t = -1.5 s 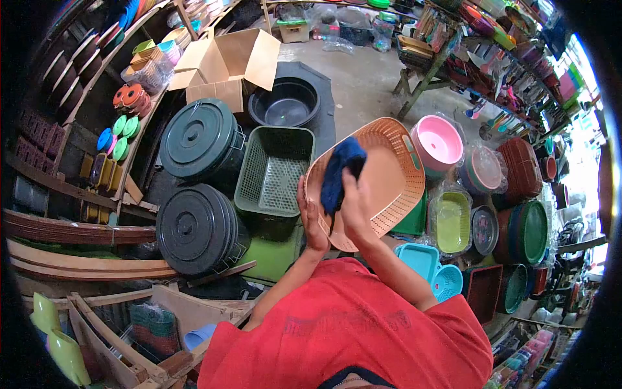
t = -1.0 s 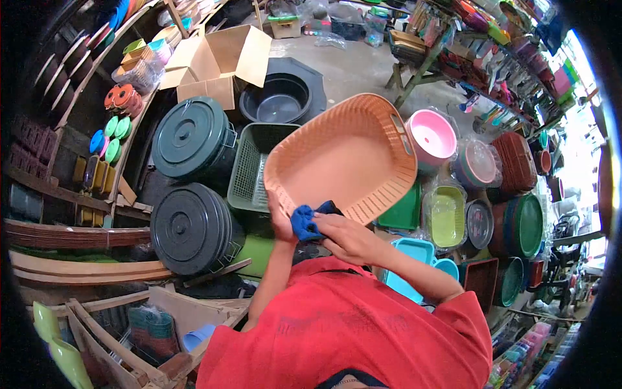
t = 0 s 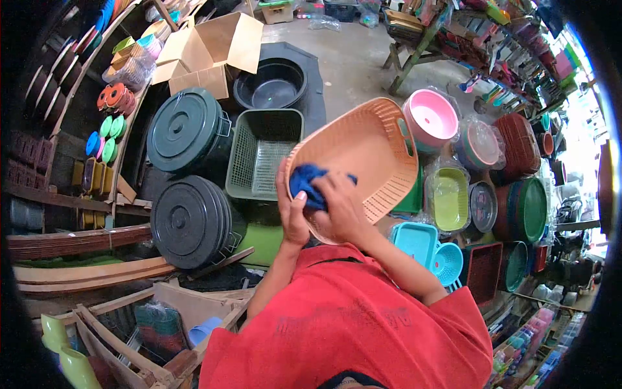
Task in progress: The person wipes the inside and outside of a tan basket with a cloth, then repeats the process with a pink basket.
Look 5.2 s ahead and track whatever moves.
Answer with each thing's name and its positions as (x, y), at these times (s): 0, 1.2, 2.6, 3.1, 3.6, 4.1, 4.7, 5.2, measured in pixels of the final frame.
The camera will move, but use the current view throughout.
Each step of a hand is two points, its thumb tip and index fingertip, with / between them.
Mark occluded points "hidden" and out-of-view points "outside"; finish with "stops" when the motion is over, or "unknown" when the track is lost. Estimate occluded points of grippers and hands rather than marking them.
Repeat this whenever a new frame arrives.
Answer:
tan woven-pattern plastic basket: (356, 167) (339, 182) (343, 163) (302, 177) (306, 175) (347, 163) (353, 172) (375, 206)
blue cloth: (311, 183) (378, 127) (299, 178) (317, 207) (349, 152) (327, 215) (349, 220) (412, 166)
left hand: (303, 195)/(286, 159) (301, 201)/(283, 167) (286, 205)/(265, 168) (251, 199)/(239, 169) (272, 201)/(256, 165) (287, 175)/(278, 152) (297, 173)/(312, 165) (325, 191)/(316, 207)
right hand: (319, 208)/(316, 184) (380, 141)/(387, 121) (300, 207)/(296, 167) (327, 216)/(322, 202) (350, 170)/(360, 148) (334, 231)/(329, 215) (356, 239)/(347, 216) (410, 183)/(402, 156)

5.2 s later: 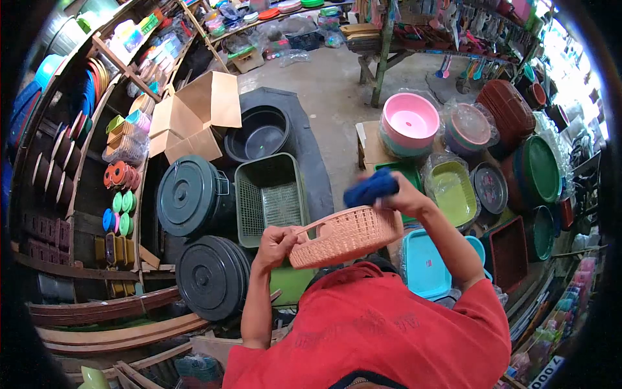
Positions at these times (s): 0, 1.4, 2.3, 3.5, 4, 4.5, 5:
tan woven-pattern plastic basket: (344, 236) (326, 206) (306, 182) (356, 197) (341, 195) (339, 192) (321, 228)
blue cloth: (370, 189) (321, 189) (353, 183) (309, 212) (303, 217) (301, 216) (354, 175)
left hand: (296, 234)/(294, 248) (312, 214)/(322, 209) (269, 212)/(280, 200) (294, 224)/(297, 203) (285, 235)/(292, 218) (281, 225)/(287, 216) (259, 251)/(269, 250)
right hand: (370, 206)/(359, 182) (323, 212)/(314, 180) (349, 203)/(346, 169) (320, 240)/(289, 206) (307, 251)/(280, 221) (301, 242)/(281, 214) (353, 185)/(345, 175)

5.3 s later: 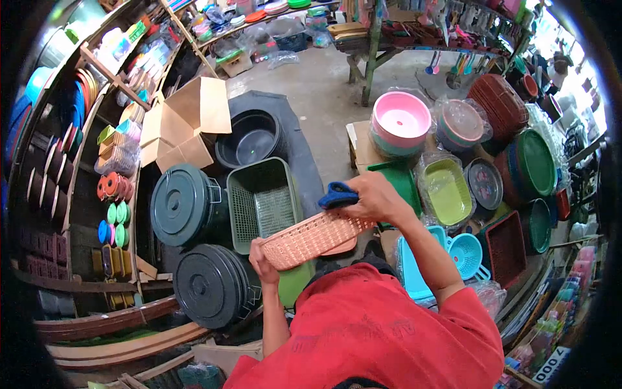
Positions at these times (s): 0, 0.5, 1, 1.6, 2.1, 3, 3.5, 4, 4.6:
tan woven-pattern plastic basket: (315, 238) (346, 195) (327, 228) (337, 189) (321, 219) (319, 207) (363, 222) (383, 210) (445, 197)
blue cloth: (338, 196) (306, 229) (356, 185) (326, 238) (355, 184) (402, 204) (390, 253) (450, 214) (473, 229)
left hand: (253, 247)/(269, 245) (291, 231)/(294, 237) (275, 241)/(298, 246) (270, 239)/(295, 217) (267, 240)/(286, 218) (285, 237)/(306, 225) (312, 207)/(332, 205) (350, 202)/(351, 189) (436, 170)/(432, 164)
right hand: (334, 211)/(336, 197) (314, 238)/(300, 218) (354, 196)/(355, 177) (322, 263)/(314, 239) (348, 217)/(335, 179) (392, 212)/(388, 199) (392, 260)/(389, 239) (440, 220)/(445, 212) (469, 224)/(472, 227)

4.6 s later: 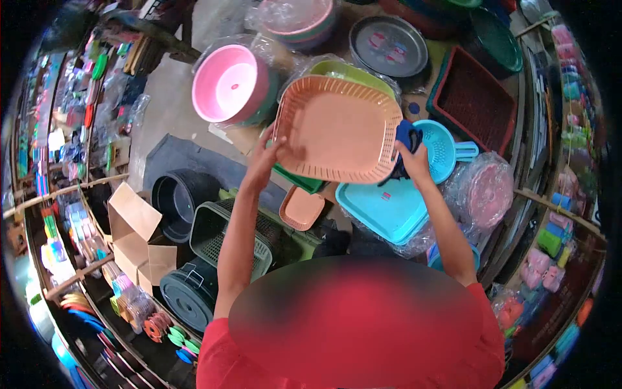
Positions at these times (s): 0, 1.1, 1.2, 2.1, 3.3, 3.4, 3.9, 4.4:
tan woven-pattern plastic basket: (338, 130) (347, 101) (342, 102) stops
tan woven-pattern plastic basket: (301, 208) (301, 208) (301, 208) (301, 208) (296, 208) (297, 209) (298, 219) (292, 245)
blue cloth: (406, 140) (400, 114) (410, 114) (296, 223) (307, 197) (310, 195) (309, 206) (291, 235)
left hand: (283, 137)/(278, 124) (301, 112)/(297, 96) (302, 116)/(300, 102) (286, 256)/(287, 252) (290, 225)/(288, 225) (290, 226)/(287, 227) (297, 235)/(296, 237) (292, 267)/(290, 265)
right hand: (395, 142)/(404, 136) (391, 117)/(402, 112) (395, 117)/(406, 115) (295, 224)/(296, 222) (306, 199)/(313, 195) (310, 197)/(317, 194) (309, 208)/(314, 204) (288, 237)/(292, 230)

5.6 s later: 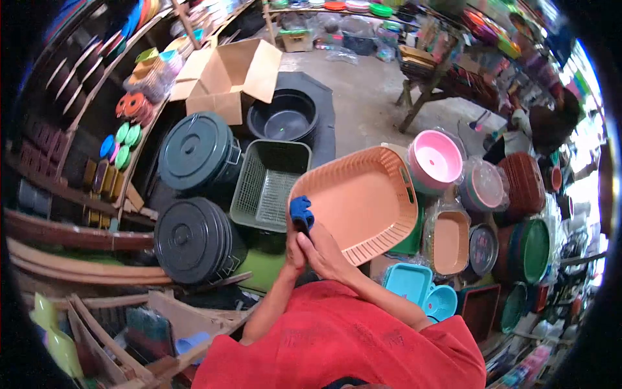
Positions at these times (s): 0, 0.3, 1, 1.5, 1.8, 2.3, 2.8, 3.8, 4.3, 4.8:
tan woven-pattern plastic basket: (356, 206) (318, 196) (254, 210) (242, 223) (257, 217) (279, 215) (291, 227) (306, 207) (301, 208) (329, 212)
blue cloth: (301, 213) (258, 231) (245, 282) (259, 248) (263, 268) (289, 255) (325, 251) (301, 253) (306, 267) (305, 258)
left hand: (287, 224)/(302, 211) (249, 235)/(262, 220) (205, 259)/(212, 242) (192, 264)/(196, 245) (206, 255)/(212, 238) (222, 239)/(229, 222) (233, 232)/(247, 221) (270, 237)/(288, 229) (267, 233)/(285, 224) (288, 233)/(308, 229)
right hand: (304, 237)/(302, 219) (260, 256)/(256, 238) (252, 299)/(240, 281) (264, 267)/(253, 245) (267, 288)/(261, 268) (289, 276)/(285, 256) (327, 269)/(320, 249) (309, 271)/(304, 257) (311, 284)/(308, 266) (299, 272)/(305, 268)

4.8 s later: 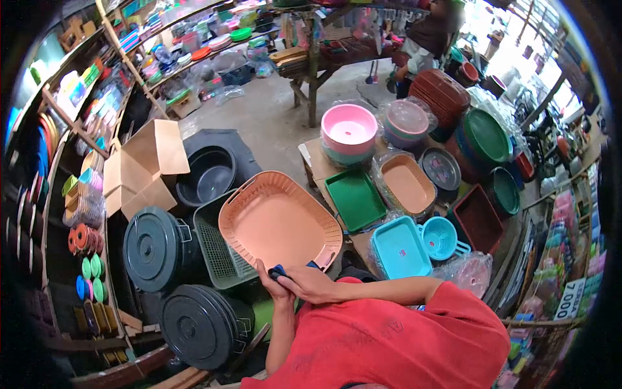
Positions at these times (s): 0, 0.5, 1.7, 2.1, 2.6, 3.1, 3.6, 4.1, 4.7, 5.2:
tan woven-pattern plastic basket: (279, 226) (275, 231) (288, 223) (312, 226) (300, 218) (276, 210) (278, 215) (297, 221) (294, 231) (309, 265)
blue cloth: (280, 272) (322, 254) (298, 200) (275, 222) (279, 239) (294, 217) (290, 264) (299, 256) (309, 268) (310, 252)
left hand: (255, 262)/(270, 249) (246, 256)/(258, 245) (277, 271)/(263, 248) (284, 262)/(267, 242) (281, 255)/(260, 235) (271, 253)/(240, 235) (248, 240)/(243, 227) (263, 237)/(258, 226) (258, 245)/(264, 239) (290, 263)/(284, 261)
right hand: (282, 286)/(287, 281) (321, 275)/(319, 260) (291, 223)/(296, 196) (274, 244)/(270, 220) (287, 259)/(274, 237) (295, 233)/(298, 211) (299, 266)/(294, 259) (306, 246)/(292, 247) (318, 275)/(303, 260) (316, 269)/(306, 255)

